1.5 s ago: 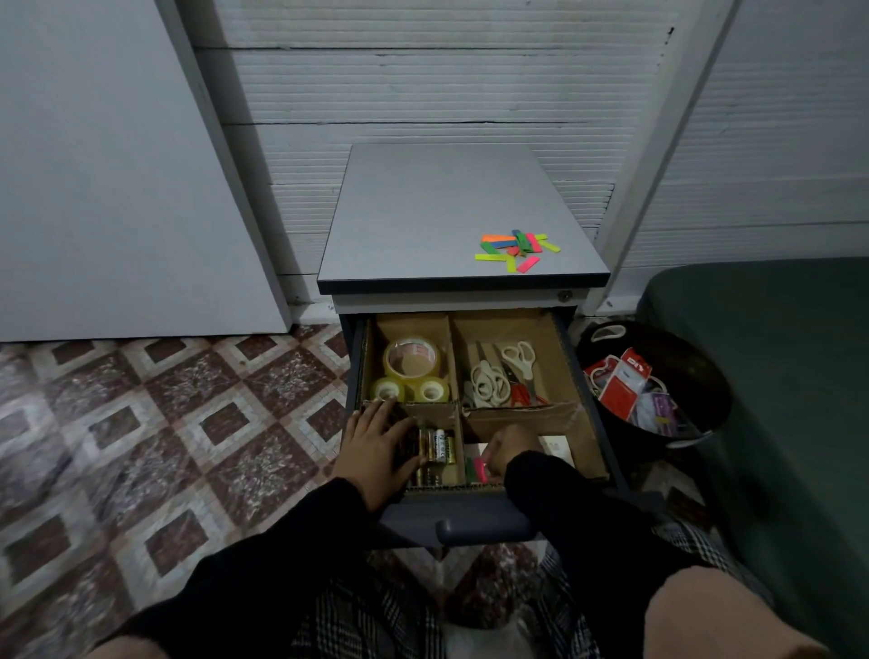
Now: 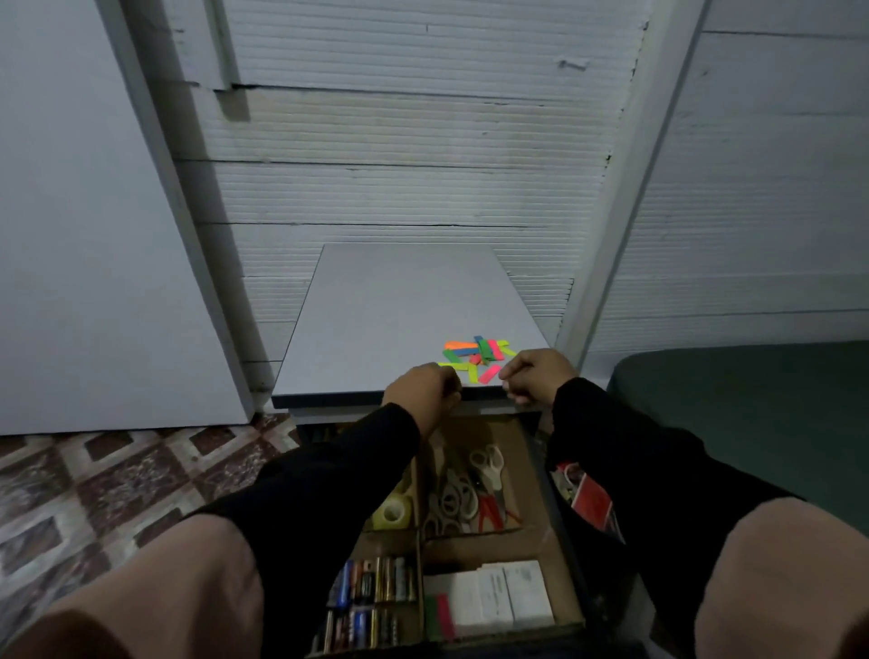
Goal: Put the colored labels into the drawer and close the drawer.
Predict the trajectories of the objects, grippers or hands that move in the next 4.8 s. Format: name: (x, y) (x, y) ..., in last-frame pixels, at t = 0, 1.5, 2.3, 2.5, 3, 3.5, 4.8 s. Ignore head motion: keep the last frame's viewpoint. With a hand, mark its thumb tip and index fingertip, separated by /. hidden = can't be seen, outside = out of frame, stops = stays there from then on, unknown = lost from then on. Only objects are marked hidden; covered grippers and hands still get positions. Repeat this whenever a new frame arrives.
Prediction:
pink label stack: (490, 372) (480, 378) (450, 337) (451, 329) (454, 357) (456, 453) (457, 598)
yellow label stack: (455, 367) (456, 374) (419, 361) (417, 361) (407, 371) (401, 452) (398, 559)
left hand: (456, 385)/(455, 379) (443, 362)/(452, 357) (406, 363)/(411, 355) (405, 366)/(407, 360) (394, 371)/(396, 370) (384, 452)/(386, 451) (387, 566)/(386, 564)
right hand: (513, 388)/(505, 384) (483, 364)/(464, 353) (455, 346)/(456, 338) (453, 335)/(460, 328) (454, 363)/(461, 355) (463, 456)/(465, 448) (462, 571)/(464, 569)

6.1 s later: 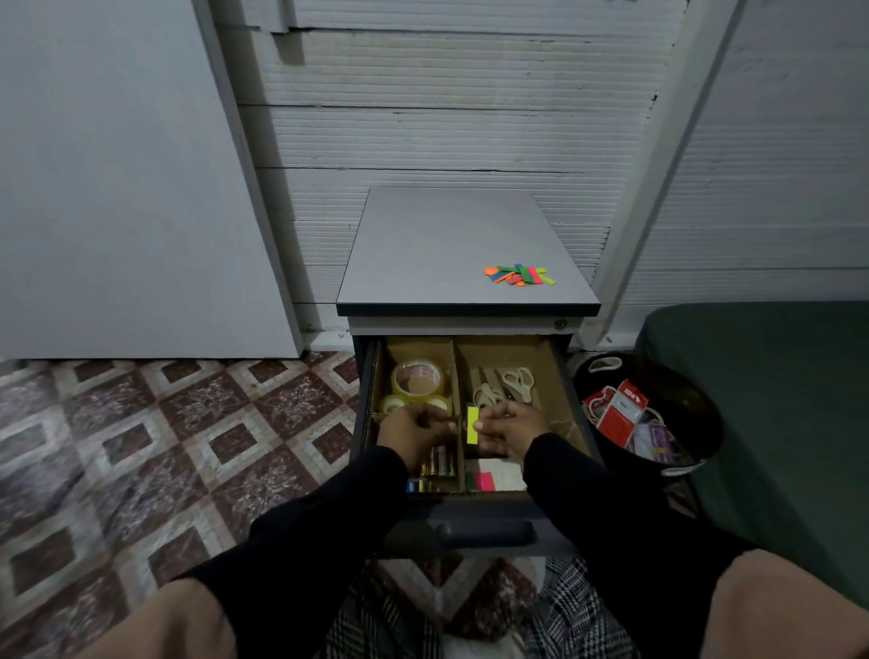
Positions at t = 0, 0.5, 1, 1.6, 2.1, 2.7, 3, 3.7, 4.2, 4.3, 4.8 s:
yellow label stack: (472, 425) (503, 465) (501, 478) stops
pink label stack: (534, 274) (534, 274) (534, 274) (534, 274) (534, 274) (534, 274) (534, 274) (530, 275) (532, 271) (533, 267) (517, 287)
green label stack: hidden hidden hidden hidden hidden hidden (506, 264) (512, 269) (488, 257) (494, 262) (500, 273)
left hand: (453, 427)/(450, 419) (411, 443)/(403, 400) (415, 447)/(406, 405) (414, 450)/(407, 407) (412, 447)/(406, 406) (471, 329)/(469, 324) (498, 278)/(491, 283) (499, 261)/(503, 259) (482, 265)/(483, 261) (487, 271)/(491, 265) (489, 270)/(487, 267)
right hand: (474, 431)/(484, 422) (517, 453)/(513, 454) (508, 461)/(509, 458) (504, 476)/(508, 466) (511, 467)/(513, 464) (543, 326)/(543, 326) (547, 285)/(546, 283) (538, 276)/(537, 277) (543, 266)/(542, 269) (537, 264)/(542, 267) (527, 282)/(528, 281)

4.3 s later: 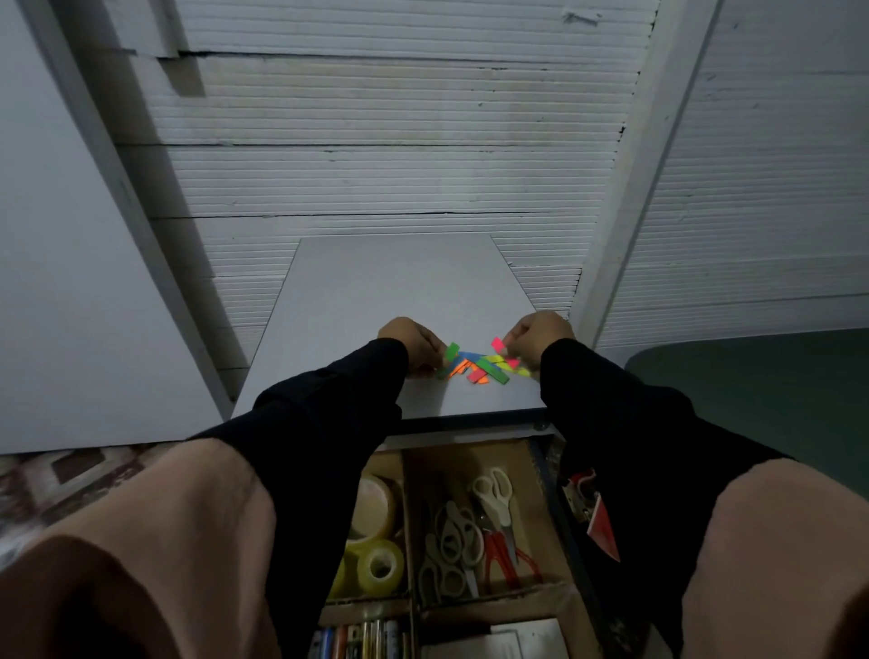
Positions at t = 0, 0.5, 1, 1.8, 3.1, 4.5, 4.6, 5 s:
pink label stack: (501, 348) (483, 375) (487, 372) (489, 467) outside stops
green label stack: (449, 353) (459, 363) (445, 363) (420, 455) (414, 610) (460, 608) (463, 604) (504, 649)
left hand: (442, 362)/(446, 357) (444, 359)/(442, 352) (433, 361)/(435, 357) (393, 457)/(407, 443) (396, 630)/(400, 614) (450, 635)/(451, 641) (456, 633)/(454, 637) (427, 617)/(426, 609)
right hand: (507, 345)/(513, 346) (495, 370)/(497, 367) (492, 368)/(491, 365) (495, 465)/(493, 459) (496, 645)/(499, 628) (462, 617)/(477, 615) (462, 614)/(480, 614) (512, 650)/(515, 654)

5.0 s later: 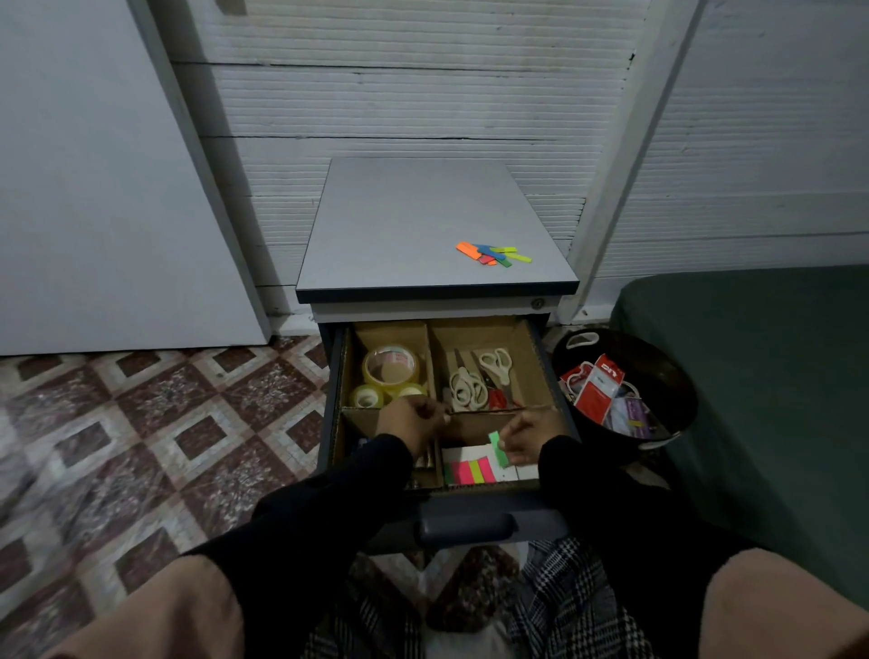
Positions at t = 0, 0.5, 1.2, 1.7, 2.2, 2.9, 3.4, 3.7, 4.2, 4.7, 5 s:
green label stack: (500, 450) (498, 468) stops
blue label stack: (493, 254) (493, 254) (493, 254) (493, 254) (493, 254) (493, 242) (496, 264) (496, 264) (499, 249) (508, 244) (505, 304)
orange label stack: (467, 249) (467, 249) (467, 249) (467, 249) (469, 246) (465, 258) (471, 260) (467, 258) (455, 246) (448, 252) (453, 297)
left hand: (447, 416)/(445, 414) (427, 434)/(431, 426) (432, 420)/(434, 418) (452, 321)/(451, 324) (461, 247)/(459, 249) (456, 251)/(454, 249) (464, 247)/(469, 244) (460, 241)/(461, 241) (444, 242)/(444, 244) (447, 253)/(445, 255) (448, 300)/(448, 302)
right hand: (506, 446)/(508, 442) (502, 455)/(501, 452) (500, 453)/(506, 450) (530, 323)/(530, 323) (513, 253)/(507, 257) (502, 244)/(500, 240) (503, 263)/(504, 253) (501, 267)/(509, 257) (509, 250)/(509, 246) (507, 252)/(509, 247) (512, 310)/(513, 303)

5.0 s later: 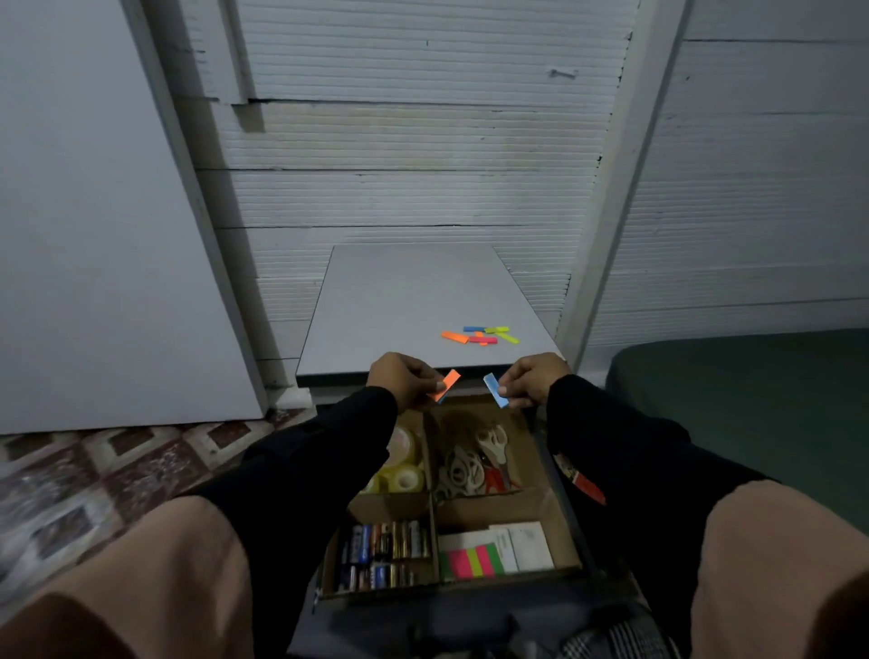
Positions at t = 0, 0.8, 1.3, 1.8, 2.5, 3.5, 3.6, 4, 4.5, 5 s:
blue label stack: (496, 390) (501, 498) (504, 558) (503, 562) (503, 562) (503, 562) (503, 562) (503, 562) hidden hidden
orange label stack: (445, 385) (432, 500) (451, 513) (462, 498) (507, 535) (507, 558) stops
left hand: (441, 387)/(441, 389) (422, 503)/(426, 504) (446, 517)/(450, 520) (461, 504)/(461, 502) (446, 517)/(447, 513) (439, 517)/(444, 515) (438, 515)/(444, 515) (448, 454)/(453, 456) (458, 353)/(456, 359) (442, 334)/(461, 330)

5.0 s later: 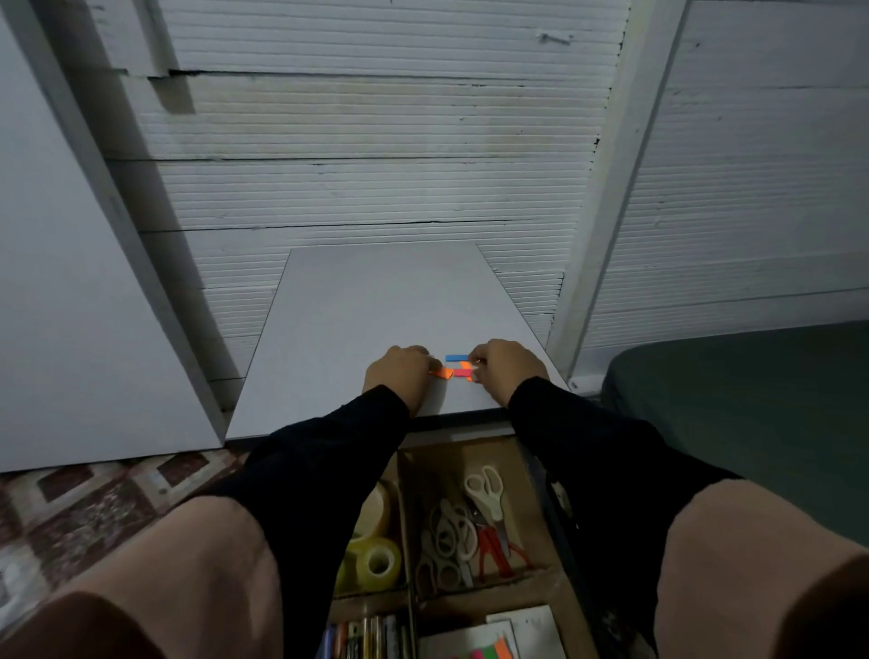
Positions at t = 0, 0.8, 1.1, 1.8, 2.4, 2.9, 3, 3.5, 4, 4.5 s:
pink-topped mixed label stack: (463, 372) (489, 344) (484, 356) (496, 370) (509, 370) (481, 359) (468, 360) (461, 369) (458, 378) (489, 435)
orange-topped mixed label stack: (443, 372) (439, 382) (438, 381) (440, 380) (469, 360) (433, 351) (418, 352) (406, 381) (412, 383) (426, 451)
left hand: (419, 366)/(443, 358) (417, 369)/(424, 371) (427, 370)/(434, 366) (435, 368)/(432, 363) (467, 353)/(455, 349) (433, 352)/(426, 349) (410, 356)/(409, 354) (404, 370)/(399, 367) (406, 367)/(402, 368) (410, 456)/(414, 455)
right hand: (475, 362)/(471, 356) (503, 344)/(494, 334) (495, 356)/(489, 350) (493, 377)/(513, 369) (521, 359)/(519, 358) (487, 357)/(488, 350) (469, 365)/(478, 357) (455, 366)/(479, 357) (479, 364)/(470, 369) (507, 433)/(501, 436)

